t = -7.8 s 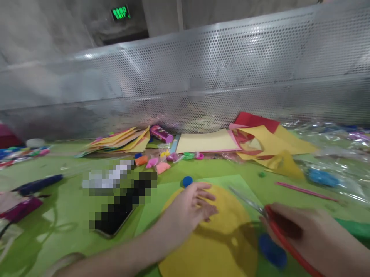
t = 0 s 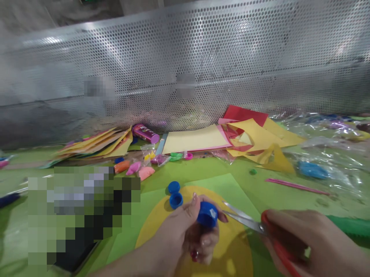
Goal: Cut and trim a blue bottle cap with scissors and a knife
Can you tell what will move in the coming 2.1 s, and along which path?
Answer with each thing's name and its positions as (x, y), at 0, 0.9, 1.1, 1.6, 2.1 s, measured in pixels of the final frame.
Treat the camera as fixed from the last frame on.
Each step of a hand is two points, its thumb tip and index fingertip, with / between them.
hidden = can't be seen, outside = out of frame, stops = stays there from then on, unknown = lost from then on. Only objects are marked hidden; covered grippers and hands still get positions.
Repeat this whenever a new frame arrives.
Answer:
blue bottle cap: (208, 215) (211, 217) (212, 218) (213, 220) (212, 224)
left hand: (204, 193)/(221, 222) (204, 191)/(216, 238) (207, 192)/(218, 240) (206, 191)/(223, 249) (210, 198)/(212, 224)
right hand: (265, 234)/(280, 254) (282, 227)/(270, 234) (281, 224)/(271, 233) (284, 221)/(275, 231) (283, 230)/(283, 250)

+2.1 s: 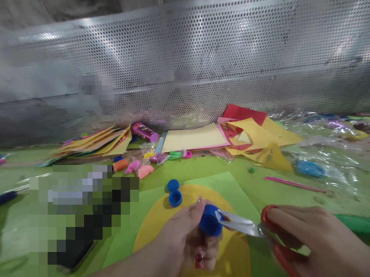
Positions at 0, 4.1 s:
blue bottle cap: (211, 221) (215, 213)
left hand: (209, 195)/(211, 221) (225, 222)/(217, 206)

